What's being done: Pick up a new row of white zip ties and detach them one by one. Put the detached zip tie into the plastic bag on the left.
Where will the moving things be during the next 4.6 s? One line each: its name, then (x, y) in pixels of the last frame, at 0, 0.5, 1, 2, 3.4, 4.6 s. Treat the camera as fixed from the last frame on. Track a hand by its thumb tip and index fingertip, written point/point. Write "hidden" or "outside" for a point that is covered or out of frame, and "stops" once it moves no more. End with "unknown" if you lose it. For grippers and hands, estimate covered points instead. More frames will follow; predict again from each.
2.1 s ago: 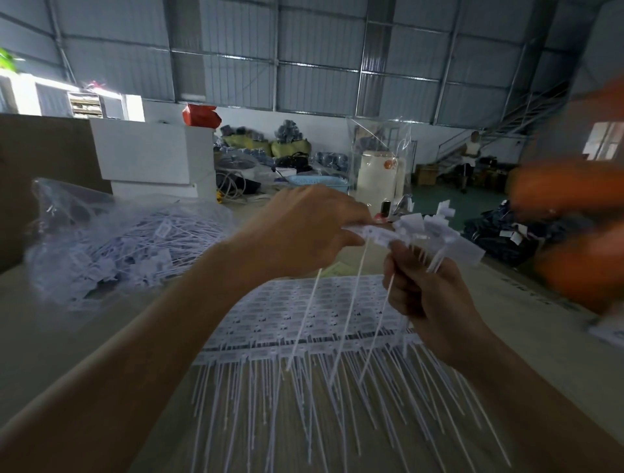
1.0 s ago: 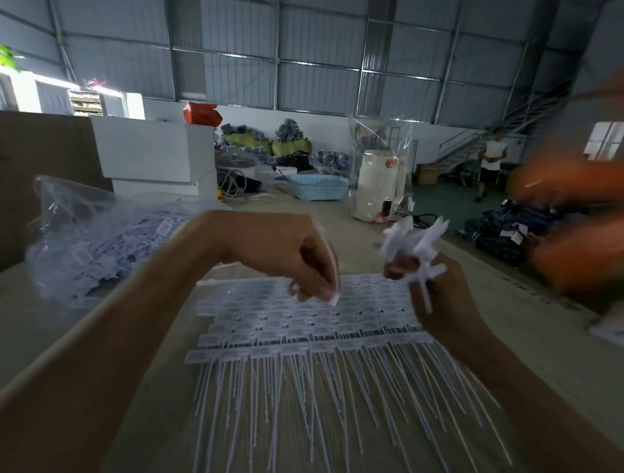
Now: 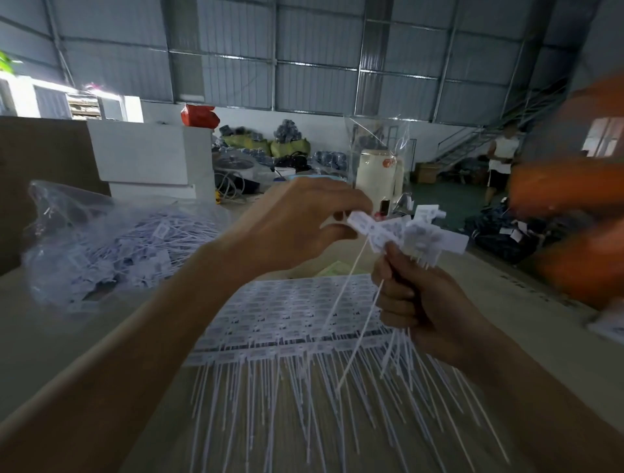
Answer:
bunch of white zip ties: (414, 239) (409, 244) (408, 250) (410, 246) (127, 266) hidden
left hand: (355, 228)/(364, 210) (362, 246)/(345, 248) (358, 241)/(334, 272) (343, 238)/(349, 241) (39, 216)/(27, 203) (161, 166)/(181, 166)
right hand: (386, 248)/(385, 279) (388, 248)/(384, 288) (392, 271)/(381, 287) (379, 249)/(360, 269) (155, 264)/(134, 246) (351, 296)/(341, 294)

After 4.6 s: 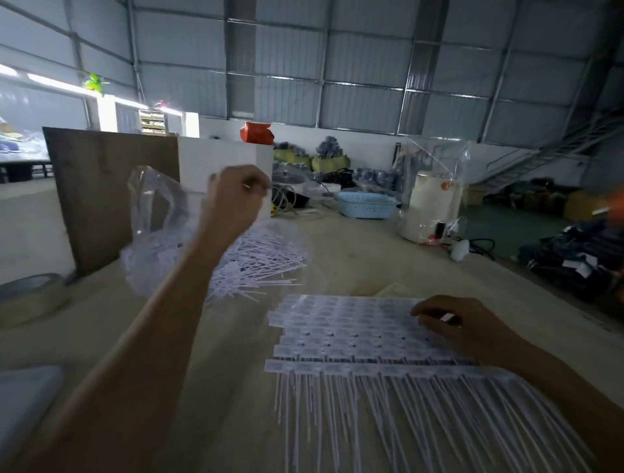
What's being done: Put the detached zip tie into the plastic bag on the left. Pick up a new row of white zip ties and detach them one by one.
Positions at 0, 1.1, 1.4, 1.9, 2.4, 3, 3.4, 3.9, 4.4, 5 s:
row of white zip ties: (356, 303) (398, 302) (377, 264) (389, 278) (395, 258) (356, 236) (393, 266) (392, 278) (405, 259) (407, 275)
bunch of white zip ties: hidden hidden hidden hidden hidden hidden hidden hidden (492, 256) (468, 265)
left hand: (255, 184)/(271, 184) (435, 302)/(428, 302) (373, 253)/(375, 254) (443, 302)/(446, 267) (451, 251)/(449, 241) (444, 251)/(446, 240) (445, 249)/(443, 249) (434, 260)/(432, 270) (448, 270)/(446, 257) (448, 274)/(459, 268)
right hand: (422, 321)/(413, 318) (485, 320)/(466, 318) (492, 304)/(481, 296) (460, 281)/(433, 275) (480, 258)/(453, 267) (477, 262)/(465, 271) (476, 267)/(459, 270) (469, 273)/(453, 282) (480, 264)/(446, 286) (457, 283)/(468, 306)

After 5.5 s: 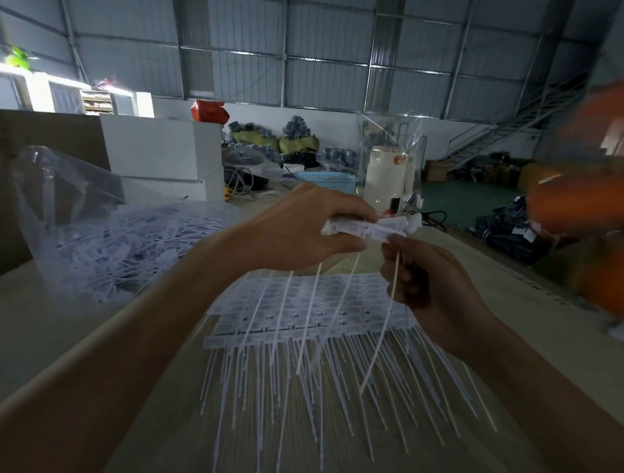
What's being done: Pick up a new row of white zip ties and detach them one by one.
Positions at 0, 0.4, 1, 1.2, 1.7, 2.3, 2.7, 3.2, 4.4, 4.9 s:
row of white zip ties: (331, 231) (336, 237) (318, 264) (334, 234) (336, 234) (339, 242) (340, 241) (330, 238) (330, 240) (333, 251)
bunch of white zip ties: (409, 224) (407, 224) (407, 228) (411, 222) (408, 216) (400, 221) (391, 220) (404, 218) (400, 223) (389, 222)
left hand: (367, 242)/(379, 216) (368, 231)/(372, 222) (367, 241)/(366, 243) (369, 246)/(375, 231) (365, 232)/(380, 220) (367, 249)/(388, 236) (365, 243)/(387, 228) (357, 247)/(359, 227) (360, 246)/(360, 237) (357, 257)/(361, 245)
right hand: (388, 239)/(391, 263) (391, 240)/(379, 259) (384, 249)/(394, 263) (391, 241)/(389, 260) (399, 234)/(393, 259) (398, 235)/(387, 261) (383, 243)/(366, 265) (392, 239)/(379, 258) (395, 235)/(397, 273) (384, 245)/(390, 273)

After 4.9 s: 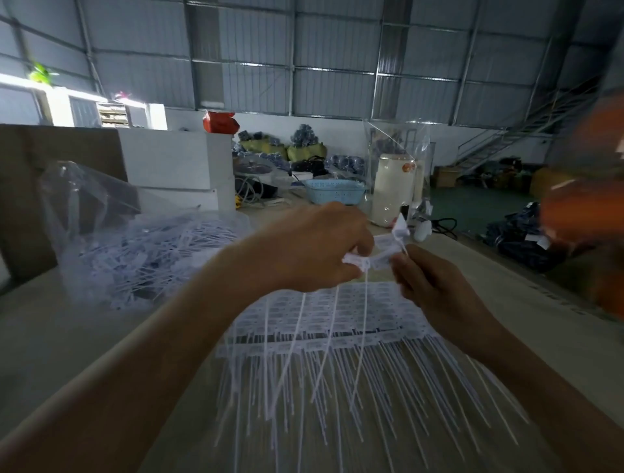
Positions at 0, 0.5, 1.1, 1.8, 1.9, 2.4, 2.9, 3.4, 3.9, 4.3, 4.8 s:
row of white zip ties: (346, 261) (257, 222) (368, 249) (362, 243) (351, 247) (336, 255) (354, 246) (337, 248) (352, 242) (360, 253) (365, 247)
bunch of white zip ties: (402, 232) (401, 237) (464, 214) (418, 219) (421, 219) (422, 218) (439, 223) (426, 222) (426, 223) (427, 231) (418, 229)
left hand: (370, 267)/(374, 255) (359, 258)/(365, 249) (396, 255)/(395, 245) (381, 250)/(389, 226) (381, 251)/(385, 231) (374, 248)/(363, 254) (383, 246)/(388, 234) (380, 253)/(392, 230) (381, 246)/(393, 226) (388, 259)/(390, 236) (381, 249)/(391, 232)
right hand: (397, 256)/(403, 283) (391, 265)/(385, 293) (454, 228)/(435, 254) (405, 245)/(411, 278) (408, 246)/(407, 280) (396, 257)/(388, 272) (417, 243)/(421, 279) (404, 256)/(388, 270) (400, 258)/(400, 283) (407, 246)/(394, 280) (392, 255)/(397, 287)

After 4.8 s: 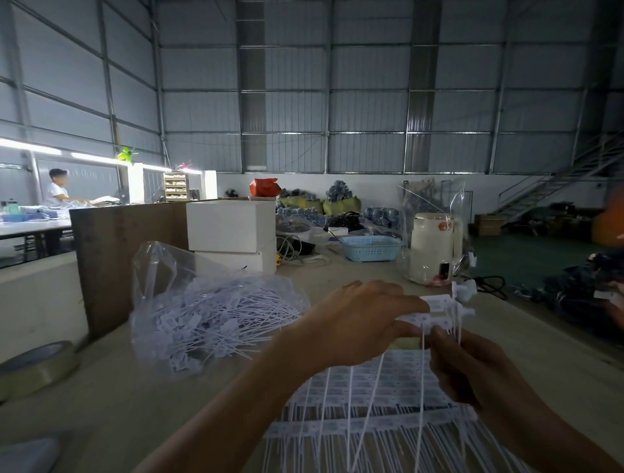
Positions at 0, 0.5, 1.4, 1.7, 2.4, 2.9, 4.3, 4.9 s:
row of white zip ties: (402, 321) (396, 328) (388, 336) (391, 327) (393, 328) (390, 325) (396, 340) (395, 333)
bunch of white zip ties: (454, 304) (455, 309) (457, 307) (456, 313) (461, 308) (466, 309) (452, 314) (469, 305)
left hand: (418, 324)/(428, 305) (415, 337)/(427, 308) (392, 314)/(400, 325) (402, 328)/(413, 320) (413, 344)/(425, 320) (416, 347)/(427, 314) (399, 318)/(417, 321) (437, 358)/(428, 307)
right hand: (430, 330)/(437, 365) (425, 338)/(433, 367) (430, 339)/(442, 372) (430, 341)/(445, 375) (434, 325)/(438, 361) (433, 336)/(442, 363) (429, 340)/(434, 373) (432, 334)/(454, 374)

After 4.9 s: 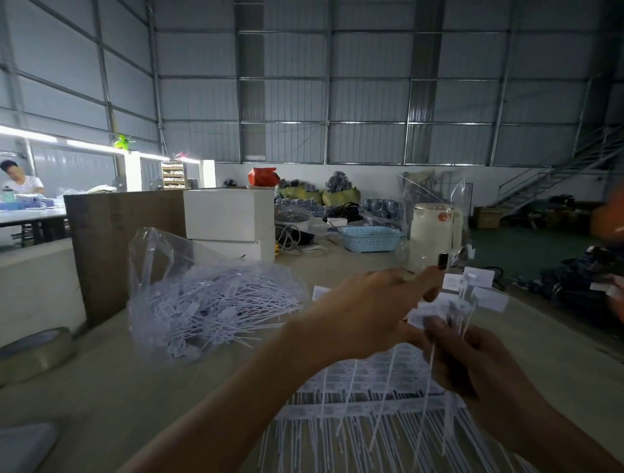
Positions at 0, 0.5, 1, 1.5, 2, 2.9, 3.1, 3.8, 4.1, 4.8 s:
row of white zip ties: (395, 320) (410, 303) (404, 307) (406, 316) (414, 318) (415, 308) (413, 312) (416, 315) (406, 320) (410, 304)
bunch of white zip ties: (470, 292) (485, 293) (479, 296) (464, 296) (464, 290) (478, 291) (476, 292) (471, 297) (462, 303) (516, 279)
left hand: (436, 344)/(428, 294) (411, 305)/(423, 285) (401, 295)/(410, 302) (387, 307)/(423, 300) (430, 323)/(439, 294) (404, 304)/(422, 296) (408, 303)/(422, 297) (399, 310)/(426, 305) (395, 315)/(416, 307) (426, 313)/(427, 290)
right hand: (432, 320)/(453, 360) (443, 311)/(451, 346) (448, 317)/(453, 352) (436, 316)/(452, 355) (430, 322)/(430, 354) (443, 318)/(443, 350) (441, 320)/(454, 359) (437, 315)/(436, 359) (433, 323)/(425, 367) (484, 291)/(454, 309)

